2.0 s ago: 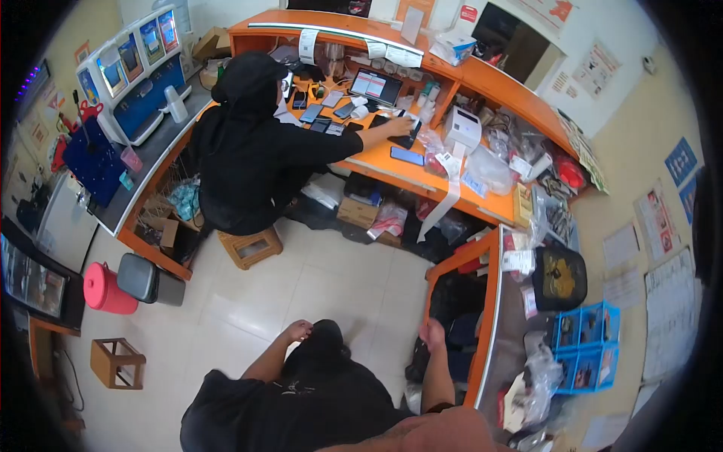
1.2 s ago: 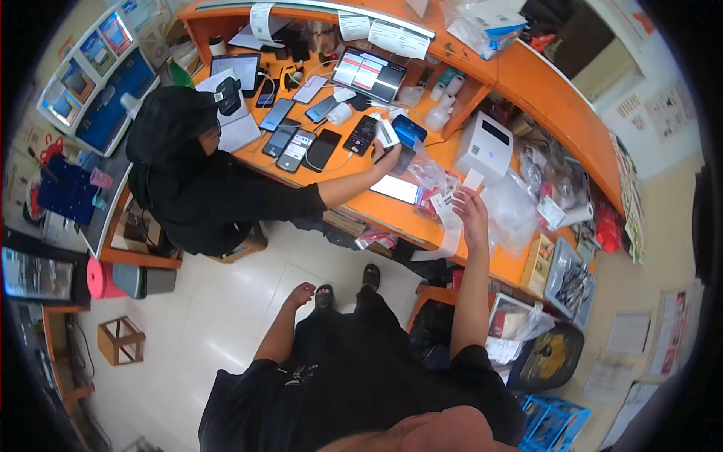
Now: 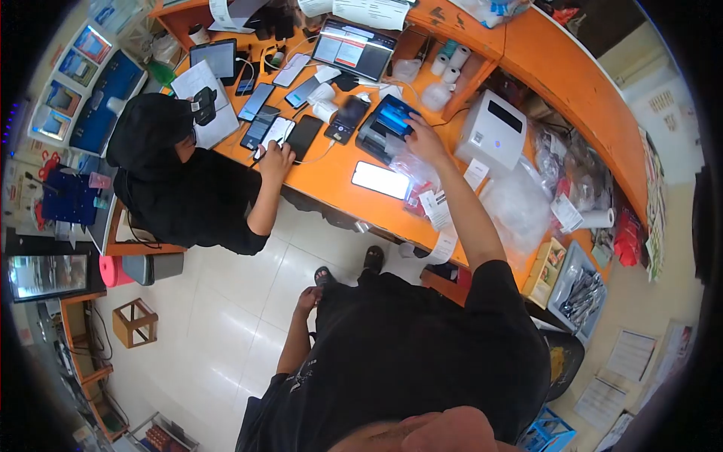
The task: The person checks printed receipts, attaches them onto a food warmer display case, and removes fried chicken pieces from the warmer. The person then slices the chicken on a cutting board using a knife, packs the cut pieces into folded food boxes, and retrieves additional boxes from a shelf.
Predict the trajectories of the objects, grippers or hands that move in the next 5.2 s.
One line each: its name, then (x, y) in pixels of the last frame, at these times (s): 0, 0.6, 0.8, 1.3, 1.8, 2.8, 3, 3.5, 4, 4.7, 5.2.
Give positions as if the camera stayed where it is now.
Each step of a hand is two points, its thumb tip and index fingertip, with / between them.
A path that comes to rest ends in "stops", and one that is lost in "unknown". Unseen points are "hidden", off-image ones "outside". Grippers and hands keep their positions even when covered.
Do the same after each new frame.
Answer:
left hand: (318, 287)/(321, 288) (319, 286)/(322, 286) (317, 286)/(320, 286) (319, 287)/(321, 289) (319, 282)/(321, 284) (320, 287)/(321, 288) (321, 287)/(322, 289) (323, 287)/(324, 289) (328, 271)/(330, 272) (383, 165)/(379, 151) (387, 166)/(387, 153)

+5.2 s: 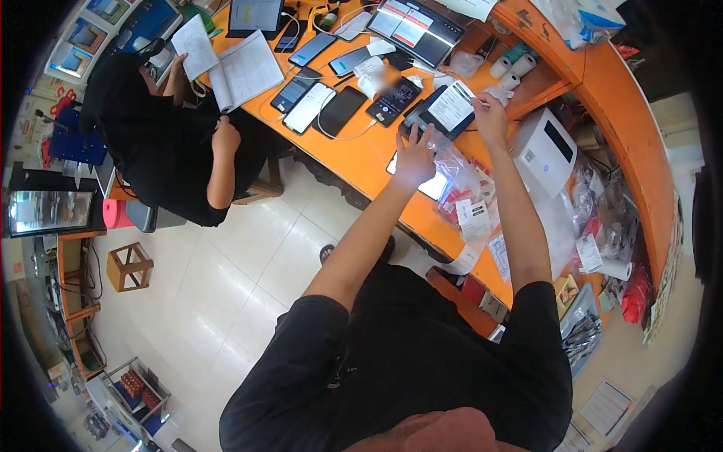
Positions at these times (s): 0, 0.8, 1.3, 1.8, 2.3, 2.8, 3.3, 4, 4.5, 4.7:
white printed receipt with QR code: (452, 105) (455, 103) (457, 100) (460, 99) (465, 99) (466, 99) (465, 97) (469, 95) stops
right hand: (473, 100)/(476, 97) (479, 94)/(481, 93) (485, 87)/(486, 87) (490, 86)/(491, 85) (501, 90)/(501, 88) (502, 91)/(502, 88) (502, 90)/(503, 86) (507, 88)/(511, 84) (511, 88)/(515, 84) (512, 89)/(517, 85)

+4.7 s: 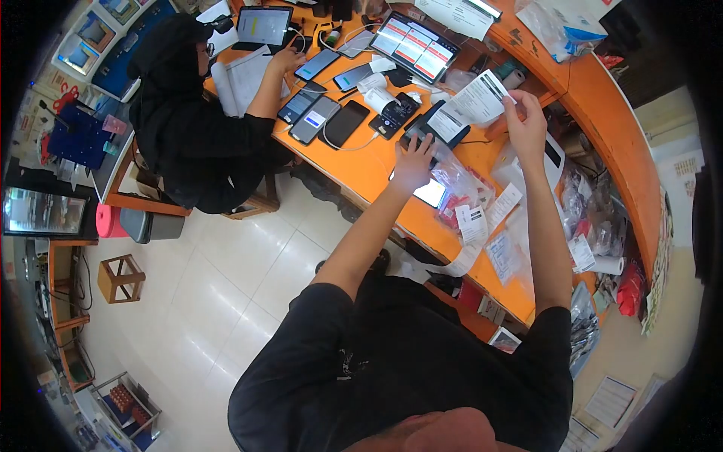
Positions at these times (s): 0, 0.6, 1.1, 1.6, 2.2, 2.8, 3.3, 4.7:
white printed receipt with QR code: (472, 104) (476, 104) (443, 241) (411, 290) (404, 301) (336, 259) (358, 393) outside
small receipt stub with black stripe: hidden hidden hidden hidden hidden (345, 321) (317, 397) outside
left hand: (426, 172)/(434, 144) (428, 172)/(433, 144) (428, 174)/(434, 144) (321, 139)/(318, 118) (397, 184)/(407, 169) (335, 213)/(367, 207) (385, 389)/(414, 378) outside
right hand: (507, 99)/(510, 96) (512, 101)/(515, 96) (476, 273)/(477, 270) (474, 313)/(473, 309) (465, 309)/(466, 304) (340, 306)/(334, 302) (337, 417)/(331, 406) outside

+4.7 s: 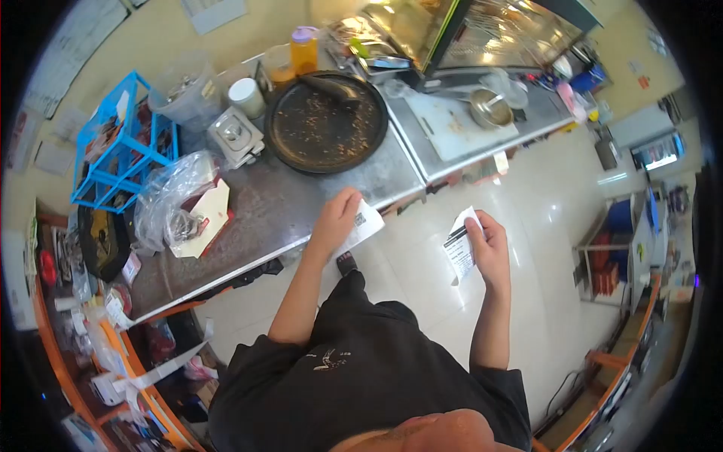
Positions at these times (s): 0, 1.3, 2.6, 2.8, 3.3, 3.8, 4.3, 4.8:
white printed receipt with QR code: (360, 225) (218, 393) (127, 380) (124, 398) (145, 435) (155, 444) (168, 443) hidden
small receipt stub with black stripe: (461, 246) (214, 396) (126, 420) (137, 429) (137, 429) (137, 429) (137, 429) hidden
left hand: (359, 195)/(360, 202) (207, 423)/(205, 419) (117, 428)/(125, 441) (116, 413)/(120, 405) (143, 440)/(141, 433) (154, 448)/(150, 441) (147, 429)/(148, 426) (148, 431)/(150, 428)
right hand: (464, 224)/(458, 222) (210, 387)/(212, 387) (119, 375)/(119, 374) (117, 395)/(114, 392) (140, 428)/(136, 427) (131, 421)/(132, 421) (137, 427)/(133, 424) (138, 427)/(137, 424)

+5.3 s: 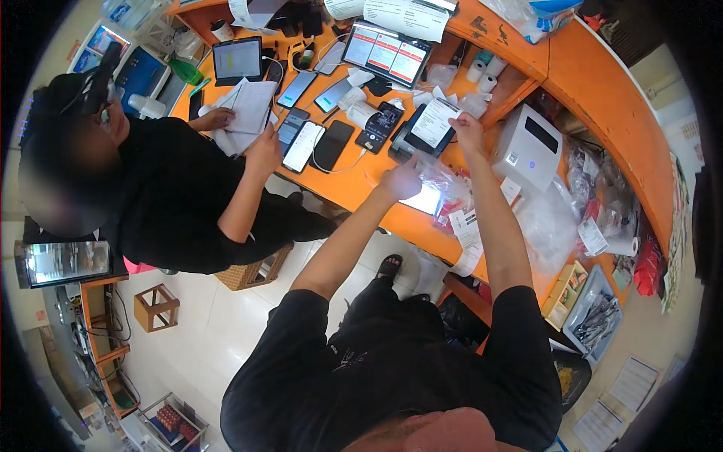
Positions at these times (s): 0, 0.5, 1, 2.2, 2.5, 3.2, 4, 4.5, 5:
white printed receipt with QR code: hidden hidden hidden hidden hidden hidden (370, 181) (368, 183) (405, 201)
long white printed receipt with QR code: (435, 122) (438, 119) (439, 114) (442, 111) (444, 110) (445, 108) (447, 109) (424, 177) (463, 344)
left hand: (418, 180)/(414, 176) (416, 180)/(417, 171) (414, 183)/(415, 175) (416, 180)/(415, 175) (415, 181)/(415, 175) (413, 184)/(417, 168) (416, 183)/(414, 175) (424, 183)/(425, 165) (401, 201)/(422, 196)
right hand: (448, 120)/(451, 120) (453, 116)/(456, 115) (456, 109)/(458, 109) (464, 100)/(466, 100) (470, 97)/(473, 96) (474, 92)/(475, 92) (475, 107)/(476, 106) (450, 201)/(454, 197) (484, 341)/(483, 334)

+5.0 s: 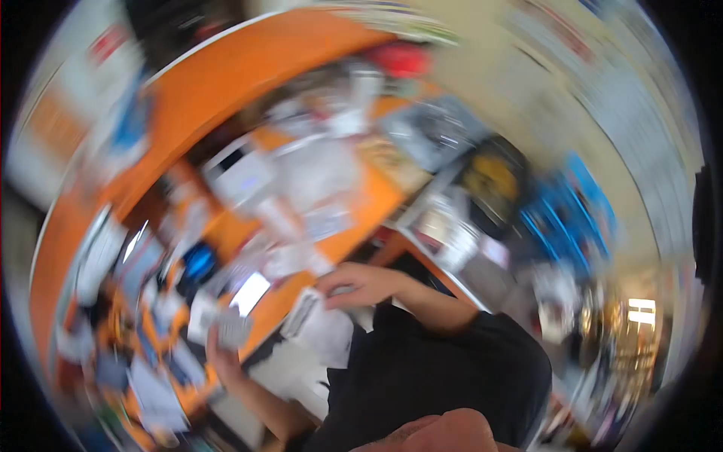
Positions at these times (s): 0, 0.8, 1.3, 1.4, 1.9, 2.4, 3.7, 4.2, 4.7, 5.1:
white printed receipt with QR code: (217, 323) (423, 296) (422, 361) (404, 371) (234, 379) (154, 360) (240, 421) (239, 416) (234, 399) (208, 384)
long white printed receipt with QR code: (320, 328) (448, 336) (451, 393) (438, 400) (321, 408) (234, 396) (262, 430) (225, 430) (217, 422) (211, 417)
small receipt stub with black stripe: hidden hidden (455, 424) (443, 426) (364, 430) (288, 418) (279, 431) (270, 426) (264, 411) (248, 400)
left hand: (213, 327)/(220, 307) (441, 311)/(430, 298) (449, 373)/(439, 344) (435, 380)/(422, 351) (269, 391)/(247, 363) (169, 367)/(158, 346) (235, 417)/(248, 404) (226, 398)/(243, 390) (215, 382)/(231, 373) (190, 375)/(199, 364)
right hand: (327, 306)/(324, 303) (466, 353)/(462, 350) (461, 402)/(459, 400) (449, 406)/(446, 404) (357, 409)/(355, 405) (276, 399)/(277, 395) (258, 413)/(258, 406) (251, 407)/(247, 401) (241, 398)/(241, 390) (229, 389)/(233, 381)

